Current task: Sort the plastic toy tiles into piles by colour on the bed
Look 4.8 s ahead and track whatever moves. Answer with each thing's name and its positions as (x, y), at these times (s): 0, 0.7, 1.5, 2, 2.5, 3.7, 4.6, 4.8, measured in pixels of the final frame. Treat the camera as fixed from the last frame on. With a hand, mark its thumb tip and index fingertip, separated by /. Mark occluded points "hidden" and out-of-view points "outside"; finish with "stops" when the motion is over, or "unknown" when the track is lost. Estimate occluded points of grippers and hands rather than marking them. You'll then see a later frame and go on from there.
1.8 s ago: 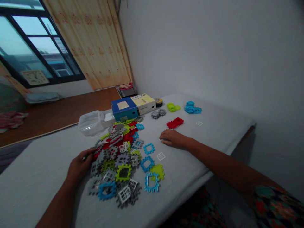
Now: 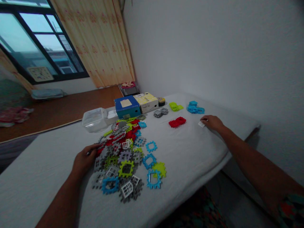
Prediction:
grey plastic tile: (140, 142) (140, 141) (163, 112) hidden hidden hidden hidden hidden
grey plastic tile: (125, 156) (125, 156) (125, 156) (125, 156) (125, 156) (140, 141) hidden hidden
right hand: (198, 119)/(198, 116) (144, 147)/(142, 136) (162, 117)/(162, 113) (165, 119)/(167, 117) (141, 142)/(138, 140) (144, 142)/(141, 138) (146, 143)/(143, 139) (144, 153)/(141, 148)

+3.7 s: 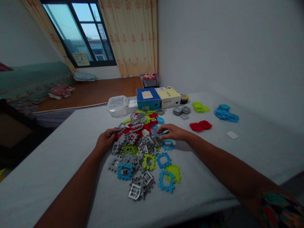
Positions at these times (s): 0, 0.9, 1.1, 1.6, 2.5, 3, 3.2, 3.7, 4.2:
grey plastic tile: hidden (154, 143) (155, 143) (170, 127) hidden hidden hidden hidden hidden
grey plastic tile: hidden hidden hidden (145, 143) (145, 143) (149, 139) (163, 119) (185, 114) hidden
right hand: (160, 138)/(157, 133) (162, 139)/(159, 134) (159, 149)/(155, 143) (172, 130)/(171, 127) (152, 147)/(147, 141) (155, 142)/(152, 135) (167, 126)/(166, 121) (188, 116)/(191, 114) (156, 142)/(151, 136)

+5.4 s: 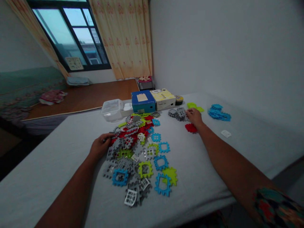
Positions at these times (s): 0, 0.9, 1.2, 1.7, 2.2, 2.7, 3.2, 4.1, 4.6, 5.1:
grey plastic tile: (150, 153) (149, 153) (149, 153) (149, 151) (180, 113) hidden hidden hidden hidden hidden
blue square frame tile: (156, 137) (156, 137) (156, 137) (156, 137) (156, 137) (156, 137) (158, 135) (184, 109) stops
right hand: (186, 111)/(186, 112) (153, 157)/(148, 151) (153, 158)/(148, 150) (151, 158)/(148, 150) (177, 116)/(179, 113) (166, 125)/(165, 123) (160, 141)/(158, 134) (184, 112)/(185, 111) (182, 108)/(184, 109) (166, 115)/(166, 115)

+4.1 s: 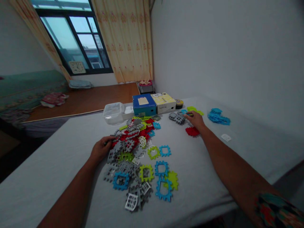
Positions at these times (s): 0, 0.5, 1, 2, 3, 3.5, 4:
red plastic tile: hidden hidden (145, 134) (148, 139) (191, 121) (200, 127) (200, 127)
right hand: (184, 115)/(186, 114) (182, 112)/(185, 113) (167, 118)/(166, 118) (151, 145)/(146, 137) (192, 126)/(188, 118) (197, 130)/(194, 122) (155, 154)/(150, 146)

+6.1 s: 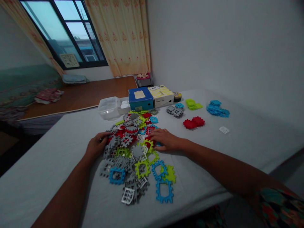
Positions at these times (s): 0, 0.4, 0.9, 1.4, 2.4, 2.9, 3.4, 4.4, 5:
red square frame tile: (150, 132) (156, 137) (179, 130) (197, 128) hidden hidden (197, 131) stops
red plastic tile: hidden (158, 127) (158, 127) (158, 127) (175, 127) (196, 130) stops
blue square frame tile: (165, 145) (165, 145) (165, 145) (165, 145) (165, 145) (165, 145) (164, 144) (182, 99) (226, 110)
right hand: (154, 148)/(148, 142) (159, 143)/(153, 135) (182, 137)/(180, 131) (192, 134)/(195, 131) (173, 130)/(168, 128) (193, 132)/(198, 128) (171, 147)/(162, 141) (181, 103)/(184, 100) (227, 113)/(228, 109)

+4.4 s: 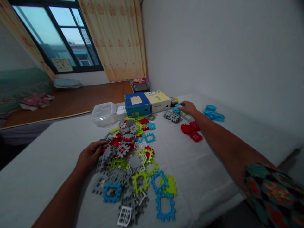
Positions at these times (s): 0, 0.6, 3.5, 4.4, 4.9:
blue square frame tile: (180, 105) (220, 116) hidden hidden hidden
blue square frame tile: (150, 138) (150, 138) (150, 138) (210, 103) (212, 108)
right hand: (178, 109)/(181, 105) (223, 118)/(223, 114) (171, 120)/(169, 113) (207, 107)/(208, 102) (221, 110)/(219, 112)

